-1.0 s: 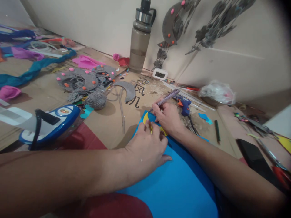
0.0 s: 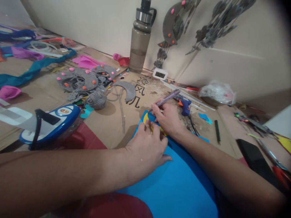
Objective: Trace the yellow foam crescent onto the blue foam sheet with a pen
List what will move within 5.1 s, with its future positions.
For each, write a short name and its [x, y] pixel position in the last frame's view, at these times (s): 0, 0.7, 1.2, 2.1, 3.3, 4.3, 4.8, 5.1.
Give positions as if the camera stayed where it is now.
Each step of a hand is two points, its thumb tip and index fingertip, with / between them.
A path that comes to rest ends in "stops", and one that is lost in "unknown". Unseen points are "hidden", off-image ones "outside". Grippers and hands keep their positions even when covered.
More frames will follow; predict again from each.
purple pen: [167, 99] [167, 99] [175, 98] [188, 119] [189, 120] [165, 124] stops
left hand: [170, 157]/[158, 140] [169, 158]/[159, 139] [169, 156]/[159, 136] [154, 121]/[153, 126] [149, 124]/[154, 123] [147, 120]/[153, 122] stops
right hand: [152, 104]/[151, 109] [153, 104]/[152, 109] [158, 101]/[157, 105] [172, 116]/[169, 119] [172, 116]/[171, 118] [148, 124]/[146, 127] stops

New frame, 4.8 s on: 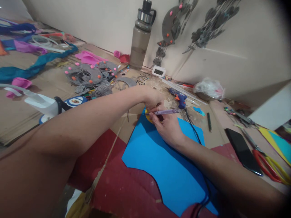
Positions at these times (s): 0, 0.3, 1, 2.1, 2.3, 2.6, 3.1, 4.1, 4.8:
purple pen: [165, 112] [164, 113] [167, 113] [171, 116] [172, 116] [172, 117] [176, 118] [187, 119] [196, 115]
left hand: [148, 110]/[152, 114] [148, 110]/[152, 113] [148, 111]/[152, 115] [151, 115]/[154, 116] [151, 115]/[154, 115] [150, 115]/[154, 115] [151, 117]/[154, 114] stops
right hand: [151, 113]/[148, 116] [150, 114]/[149, 117] [151, 114]/[150, 118] [156, 117]/[156, 122] [156, 118]/[156, 122] [157, 118]/[156, 122] [160, 120]/[159, 123] [169, 120]/[168, 125] [179, 114]/[176, 116]

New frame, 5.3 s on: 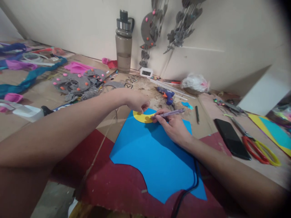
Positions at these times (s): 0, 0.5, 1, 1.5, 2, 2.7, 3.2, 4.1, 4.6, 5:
purple pen: [169, 114] [169, 112] [168, 109] [147, 101] [144, 102] [143, 101] [144, 101] [145, 98] [146, 96] [148, 95]
left hand: [141, 113]/[142, 113] [154, 130]/[152, 130] [166, 144]/[153, 125] [165, 144]/[155, 129] [163, 143]/[155, 132] [164, 143]/[154, 130] [163, 143]/[154, 130] [164, 143]/[157, 130] stops
right hand: [156, 115]/[155, 118] [157, 114]/[156, 119] [156, 112]/[155, 116] [138, 106]/[140, 111] [136, 110]/[138, 115] [135, 109]/[137, 113] [134, 107]/[137, 112] [135, 104]/[137, 108] [135, 102]/[137, 107] [137, 98]/[140, 104]

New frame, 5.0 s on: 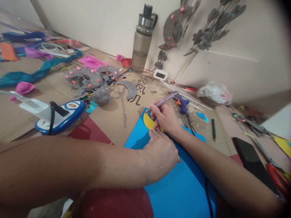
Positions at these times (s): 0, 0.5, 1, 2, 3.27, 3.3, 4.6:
purple pen: [164, 101] [204, 105] [225, 124] [243, 130] [217, 148] [211, 149] [218, 143]
yellow foam crescent: [149, 124] [164, 127] [154, 114] [174, 136] [179, 141] [178, 141] [176, 137]
blue foam sheet: [167, 170] [167, 170] [167, 170] [167, 170] [163, 163] [163, 163] [153, 157]
left hand: [174, 159]/[168, 142] [162, 132]/[159, 123] [155, 115]/[153, 112] [180, 133]/[175, 132] [175, 150]/[172, 118] [175, 150]/[172, 118] [163, 136]/[161, 114]
right hand: [151, 103]/[152, 110] [191, 100]/[186, 106] [207, 117]/[199, 121] [232, 121]/[219, 124] [203, 141]/[196, 138] [200, 143]/[193, 140] [201, 135]/[194, 131]

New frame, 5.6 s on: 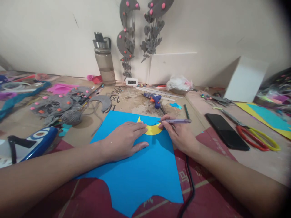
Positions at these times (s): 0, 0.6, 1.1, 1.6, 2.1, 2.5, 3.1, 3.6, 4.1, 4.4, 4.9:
purple pen: [175, 121] [180, 121] [172, 123] [186, 117] [181, 113] [184, 110] [189, 110] [177, 99] [178, 102] stops
right hand: [163, 120]/[161, 122] [166, 120]/[162, 119] [160, 123]/[158, 125] [170, 115]/[167, 116] [170, 112]/[168, 115] [175, 109]/[171, 111] [174, 106]/[172, 108] [166, 95]/[163, 102] [167, 99]/[164, 106] stops

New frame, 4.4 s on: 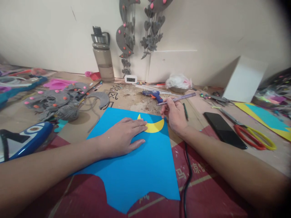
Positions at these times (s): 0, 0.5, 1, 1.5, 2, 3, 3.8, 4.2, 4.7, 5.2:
purple pen: [177, 99] [178, 99] [169, 102] [168, 101] [177, 99] [173, 101] [162, 105] stops
left hand: [145, 142]/[148, 129] [145, 142]/[148, 129] [145, 142]/[148, 129] [144, 141]/[148, 130] [144, 141]/[147, 130] [144, 141]/[147, 130] [146, 145]/[147, 130] [149, 147]/[146, 129] [154, 139]/[146, 129] [162, 148]/[147, 132]
right hand: [170, 95]/[164, 102] [168, 95]/[164, 102] [157, 101]/[157, 107] [155, 101]/[156, 107] [167, 95]/[164, 101] [161, 99]/[159, 104] [151, 107]/[150, 111] stops

